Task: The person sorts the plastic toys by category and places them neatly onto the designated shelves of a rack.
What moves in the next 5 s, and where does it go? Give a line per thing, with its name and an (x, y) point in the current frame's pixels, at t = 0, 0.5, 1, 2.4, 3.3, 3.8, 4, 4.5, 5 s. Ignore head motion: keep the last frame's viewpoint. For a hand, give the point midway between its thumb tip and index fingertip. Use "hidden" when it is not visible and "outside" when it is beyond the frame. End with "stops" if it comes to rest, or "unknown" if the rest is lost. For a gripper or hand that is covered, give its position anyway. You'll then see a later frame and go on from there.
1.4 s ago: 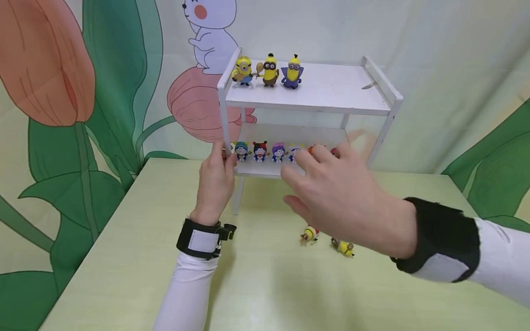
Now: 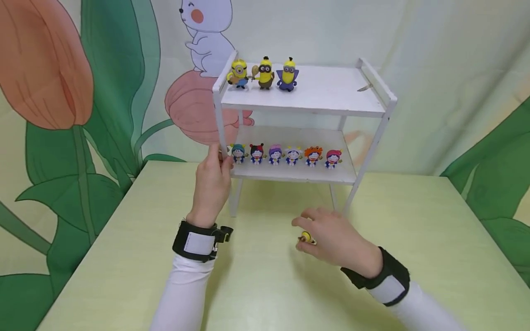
king minion figure with crown: (306, 237) (302, 241) hidden (308, 235) (314, 229) (318, 225) (323, 223) (334, 222) (337, 205)
right hand: (286, 228) (285, 233) (291, 234) (296, 225) (301, 220) (306, 216) (309, 215) (318, 218) (328, 199)

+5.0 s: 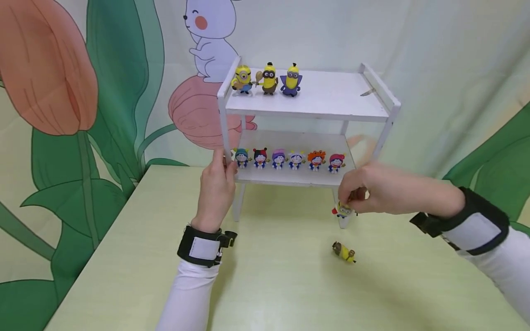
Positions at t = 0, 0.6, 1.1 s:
king minion figure with crown: (344, 210) (353, 143) (346, 97)
right hand: (332, 203) (343, 140) (335, 98)

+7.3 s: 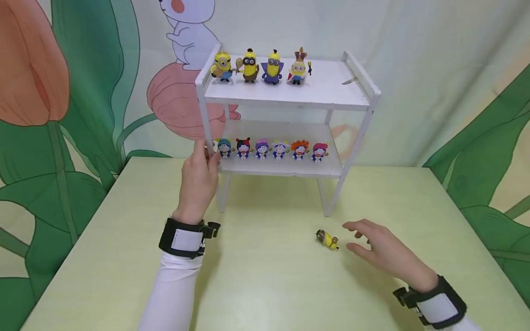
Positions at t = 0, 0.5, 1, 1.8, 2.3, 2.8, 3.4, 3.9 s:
yellow minion figure in brown outfit: (327, 240) (327, 240) (326, 239) (333, 239) (342, 235) (351, 218) (362, 161) (364, 65)
right hand: (330, 229) (324, 233) (317, 235) (321, 233) (328, 230) (339, 217) (353, 164) (358, 72)

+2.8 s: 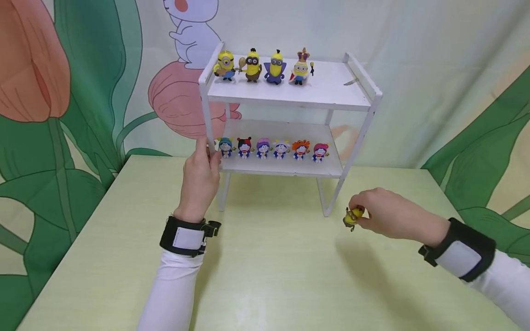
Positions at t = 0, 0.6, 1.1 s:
yellow minion figure in brown outfit: (353, 217) (366, 160) (367, 67)
right hand: (339, 217) (354, 164) (360, 74)

